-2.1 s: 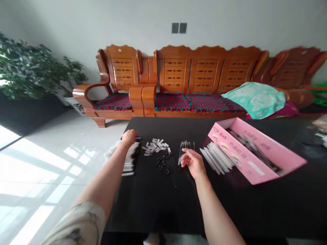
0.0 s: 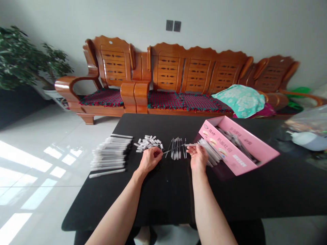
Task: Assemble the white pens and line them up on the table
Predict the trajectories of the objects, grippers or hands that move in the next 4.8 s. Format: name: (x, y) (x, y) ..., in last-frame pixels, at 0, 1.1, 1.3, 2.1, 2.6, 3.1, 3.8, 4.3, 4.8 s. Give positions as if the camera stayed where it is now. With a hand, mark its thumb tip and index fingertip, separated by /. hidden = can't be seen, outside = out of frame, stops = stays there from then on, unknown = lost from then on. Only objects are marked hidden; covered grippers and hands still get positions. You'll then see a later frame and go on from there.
white pen barrel: (193, 145) (178, 149) (189, 146) (183, 148) (178, 148) stops
left hand: (161, 155)/(163, 155) (167, 155)/(166, 157) (158, 148)/(158, 148) (163, 153)/(165, 151) (166, 154)/(164, 154) (166, 153)/(165, 154) (167, 154)/(164, 149) stops
right hand: (198, 144)/(197, 145) (180, 147)/(181, 148) (191, 146)/(191, 146) (184, 148)/(184, 147) (179, 147)/(180, 147) stops

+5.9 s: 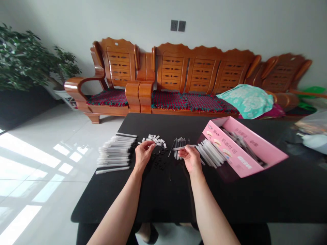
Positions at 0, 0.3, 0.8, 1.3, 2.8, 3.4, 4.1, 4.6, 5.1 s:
white pen barrel: (184, 147) (184, 147) (184, 148) (180, 151) (183, 148) (178, 151) (179, 154) (177, 150) (175, 153)
white pen cap: hidden hidden hidden (155, 144) (164, 148) (167, 151) hidden hidden hidden
left hand: (154, 144)/(155, 143) (153, 146)/(154, 146) (153, 147)/(154, 146) (156, 147)/(157, 143) (165, 148)/(164, 148) (169, 151)/(169, 152) (175, 157)/(176, 159) (168, 147)/(171, 153) (169, 150)/(169, 158)
right hand: (186, 147)/(186, 146) (186, 147)/(185, 147) (185, 148)/(185, 147) (182, 150)/(180, 150) (185, 146)/(181, 147) (181, 148)/(178, 149) (182, 148)/(181, 151) (183, 148)/(180, 148) (179, 149)/(176, 150)

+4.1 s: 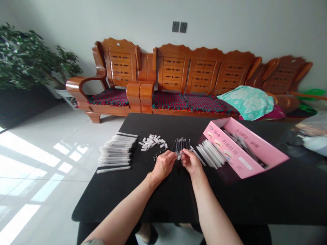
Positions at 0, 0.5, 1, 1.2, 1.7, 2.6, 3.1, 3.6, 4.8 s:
white pen barrel: (180, 154) (178, 150) (176, 153) (176, 151) (165, 140) (127, 134) stops
left hand: (176, 157)/(177, 159) (170, 147)/(173, 154) (171, 150)/(170, 158) (173, 150)/(172, 157) (156, 142)/(156, 141) (113, 137)/(117, 136) (159, 146)/(161, 146) (169, 156)/(168, 156) (165, 153)/(165, 154)
right hand: (183, 149)/(182, 152) (184, 148)/(181, 149) (180, 149)/(177, 150) (182, 148)/(179, 149) (188, 145)/(182, 143) (184, 147)/(180, 145) (199, 151)/(199, 154) (193, 147)/(193, 151) (198, 146)/(199, 145)

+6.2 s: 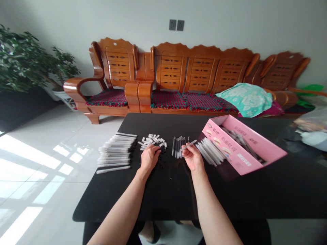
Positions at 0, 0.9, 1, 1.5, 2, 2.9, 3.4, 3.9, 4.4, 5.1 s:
white pen barrel: (188, 145) (182, 148) stops
black pen tip: (160, 150) (166, 150) stops
left hand: (160, 150)/(161, 149) (166, 149)/(165, 150) (165, 149)/(164, 150) (166, 150)/(166, 149) (168, 151)/(167, 152) stops
right hand: (188, 147)/(188, 145) (181, 149)/(182, 147) (181, 149)/(182, 147) (181, 148)/(182, 147) (180, 149)/(181, 147) stops

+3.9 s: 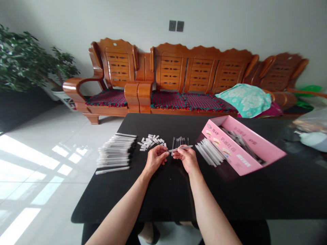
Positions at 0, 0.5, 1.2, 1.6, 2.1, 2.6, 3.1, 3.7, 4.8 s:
white pen cap: hidden hidden hidden hidden hidden hidden hidden (158, 145) (166, 152)
left hand: (170, 151)/(168, 152) (168, 150)/(168, 152) (170, 152)/(168, 153) (170, 152)/(168, 154) (169, 152)/(168, 154) (159, 146)/(159, 145) (158, 152)/(158, 151) (159, 149)/(163, 147) (165, 152)/(166, 150)
right hand: (178, 149)/(179, 148) (178, 149)/(179, 148) (178, 149)/(179, 148) (178, 149)/(179, 148) (178, 149)/(179, 148) (183, 148)/(183, 147) (180, 151)/(177, 140) (182, 150)/(178, 147) (180, 147)/(179, 148)

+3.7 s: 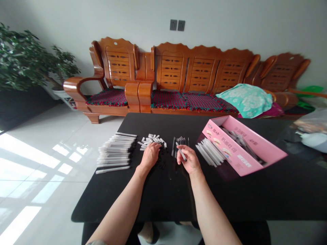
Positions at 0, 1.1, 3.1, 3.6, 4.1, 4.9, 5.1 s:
white pen barrel: (181, 152) (179, 149) (126, 134) stops
white pen barrel: hidden hidden hidden hidden (199, 151) (193, 145) (193, 145)
white pen cap: (158, 144) (167, 151) hidden hidden hidden hidden hidden
right hand: (183, 150)/(178, 147) (181, 147)/(179, 147) (183, 146)/(179, 144) (183, 145)/(181, 145) (201, 152)/(202, 155) (190, 145)/(191, 147) (190, 145)/(190, 147)

